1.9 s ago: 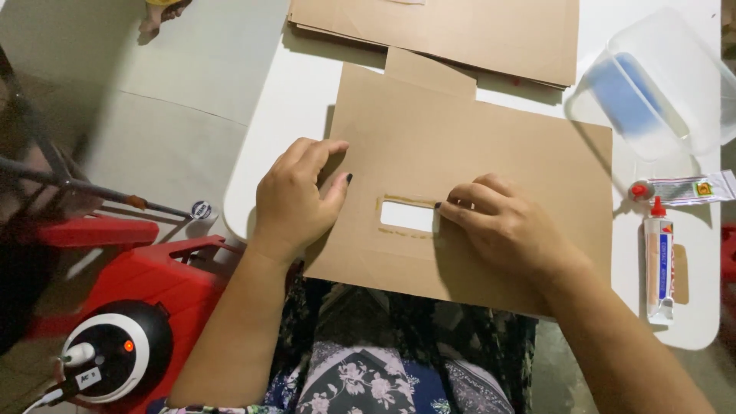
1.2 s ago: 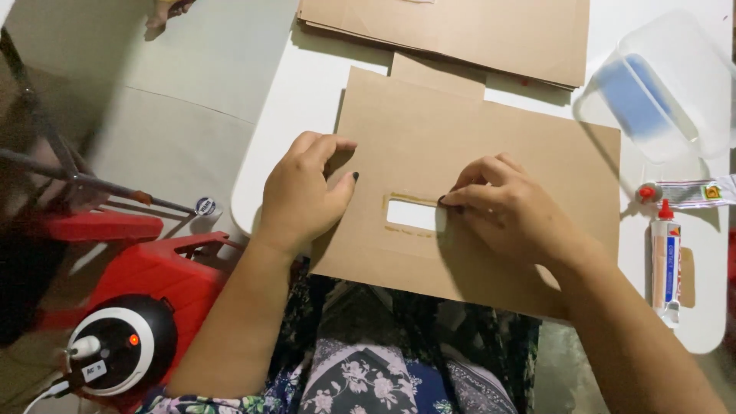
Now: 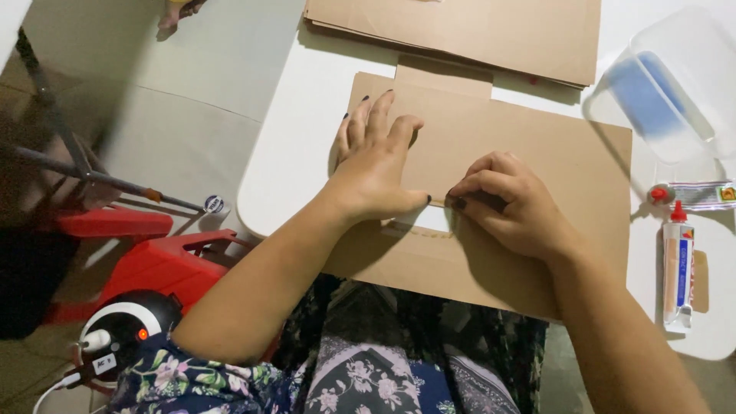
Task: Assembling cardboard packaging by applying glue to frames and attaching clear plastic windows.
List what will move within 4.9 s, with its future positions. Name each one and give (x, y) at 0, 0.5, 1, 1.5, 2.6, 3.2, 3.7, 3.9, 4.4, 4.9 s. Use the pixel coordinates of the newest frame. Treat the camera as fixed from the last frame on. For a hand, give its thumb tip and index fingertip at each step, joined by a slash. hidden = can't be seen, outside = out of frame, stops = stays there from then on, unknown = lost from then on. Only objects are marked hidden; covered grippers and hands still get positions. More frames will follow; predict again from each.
brown cardboard sheet with window cutout: (481, 191) (481, 191) (481, 191) (481, 191) (481, 191) (481, 191) (486, 210) (484, 216) (472, 172) outside
clear plastic window piece: (427, 217) (426, 216) (422, 214) (420, 213) (421, 214) (420, 216) (422, 216) (421, 217) (373, 205) outside
left hand: (423, 200)/(419, 130) (411, 199)/(413, 138) (395, 190)/(410, 135) (387, 190)/(407, 137) (379, 211)/(386, 206) (336, 202)/(327, 162) (327, 191)/(335, 156) (332, 193)/(336, 159) (284, 198)/(280, 154) (338, 170)/(324, 133)
right hand: (457, 203)/(453, 192) (458, 201)/(453, 192) (458, 203)/(452, 192) (458, 202)/(453, 192) (457, 201)/(455, 192) (448, 313)/(437, 242) (464, 288)/(448, 258) (474, 290)/(457, 269) (584, 275)/(632, 229) (618, 44)/(634, 17)

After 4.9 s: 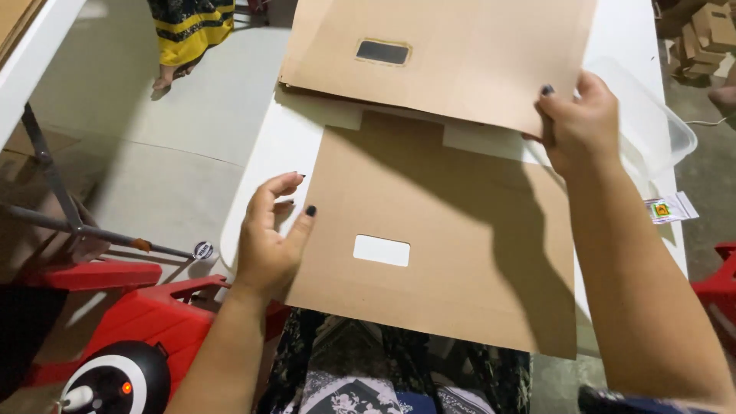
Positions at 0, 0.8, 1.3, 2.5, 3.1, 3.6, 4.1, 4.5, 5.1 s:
brown cardboard sheet with window cutout: (443, 40) (413, 39) (391, 116) stops
Castol glue tube with red nozzle: (623, 279) (623, 279) (623, 279) (581, 273) (571, 294) (580, 303) (549, 244) (458, 164) (407, 188)
clear plastic window piece: (383, 52) (368, 48) (371, 48) hidden hidden hidden hidden hidden hidden
left hand: (310, 210)/(296, 178) (334, 231)/(333, 194) (346, 241)/(339, 187) (318, 206)/(304, 167) (330, 222)/(325, 181) (344, 219)/(338, 185) (347, 223)/(346, 190) (349, 233)/(351, 196) (350, 231)/(351, 195)
right hand: (539, 92)/(548, 71) (482, 112)/(468, 112) (672, 239)/(671, 230) (570, 282)/(583, 270) (589, 290)/(581, 249) (588, 259)/(539, 263) (569, 240)/(522, 241) (433, 189)/(436, 188) (372, 223)/(377, 221)

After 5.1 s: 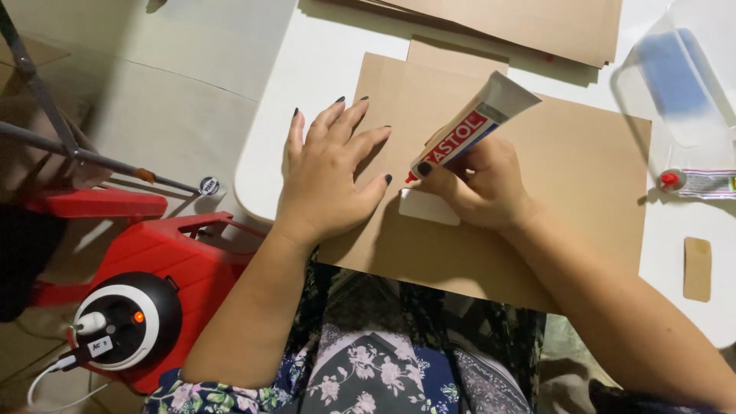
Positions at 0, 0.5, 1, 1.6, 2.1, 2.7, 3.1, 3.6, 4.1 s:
Castol glue tube with red nozzle: (467, 131) (460, 137) (451, 146) (453, 144) (450, 150) (459, 150) (521, 110) (477, 148) (471, 151)
right hand: (415, 172)/(420, 169) (423, 165)/(417, 172) (422, 173)/(413, 169) (420, 169)/(415, 168) (423, 174)/(416, 168) (431, 175)/(426, 171) (473, 150)/(465, 145) (439, 172)/(432, 172) (440, 176)/(432, 175)

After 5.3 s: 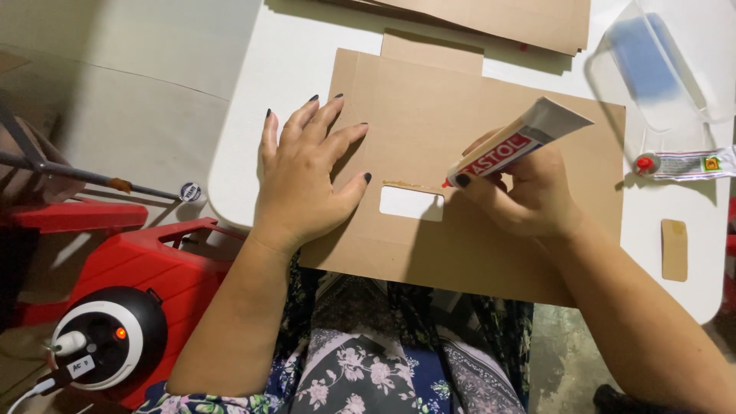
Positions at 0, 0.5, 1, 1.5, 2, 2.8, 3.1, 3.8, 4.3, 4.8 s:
Castol glue tube with red nozzle: (512, 145) (510, 156) (509, 186) (503, 202) (470, 199) (515, 176) (490, 150) (419, 158) (422, 154) (410, 181)
right hand: (468, 171)/(455, 177) (472, 177)/(459, 181) (473, 204)/(461, 203) (468, 222)/(455, 217) (438, 229)/(424, 217) (480, 193)/(461, 198) (435, 188)/(431, 165) (387, 179)/(383, 179) (390, 178)/(389, 177) (385, 204)/(381, 207)

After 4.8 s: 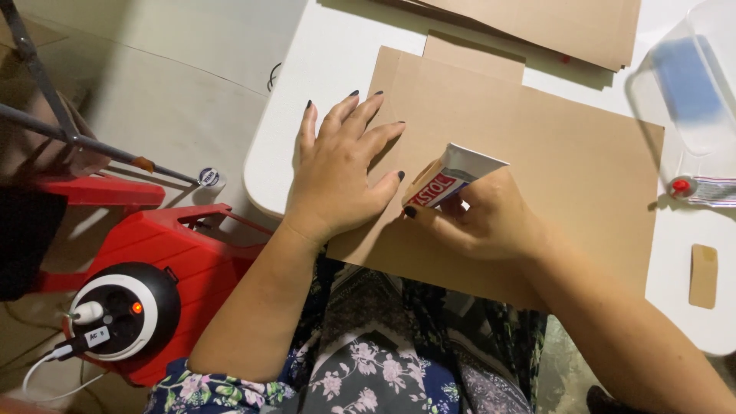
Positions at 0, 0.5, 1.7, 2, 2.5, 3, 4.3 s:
Castol glue tube with red nozzle: (449, 181) (453, 186) (489, 198) (489, 196) (613, 162) (562, 203) (561, 181)
right hand: (421, 202)/(417, 204) (426, 208)/(415, 201) (460, 224)/(445, 213) (461, 225)/(451, 218) (550, 199)/(540, 182) (509, 220)/(496, 219) (512, 201)/(503, 206)

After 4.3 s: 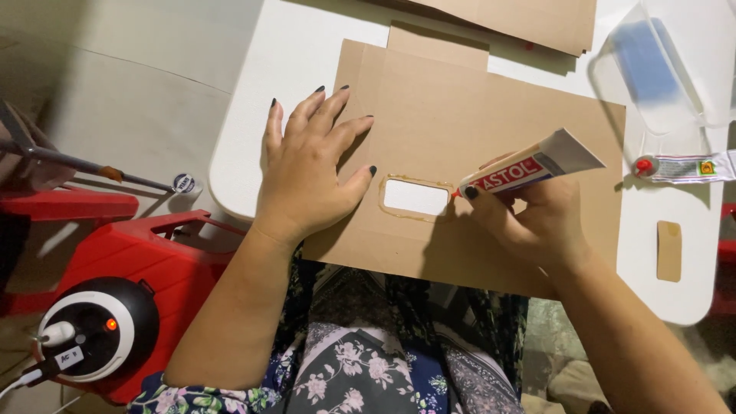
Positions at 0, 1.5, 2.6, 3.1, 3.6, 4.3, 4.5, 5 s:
Castol glue tube with red nozzle: (527, 168) (435, 144) (648, 182) (725, 223) (659, 230) (647, 224) stops
left hand: (368, 169)/(370, 126) (363, 165)/(369, 124) (361, 167)/(370, 127) (364, 169)/(374, 128) (364, 167)/(373, 127) (366, 166)/(373, 127) (367, 166)/(370, 127) (372, 147)/(373, 111)
right hand: (481, 190)/(473, 196) (400, 180)/(401, 183) (639, 217)/(625, 175) (707, 229)/outside (678, 207)/(672, 210) (710, 63)/(712, 60) (650, 76)/(672, 73) (723, 61)/(719, 37)

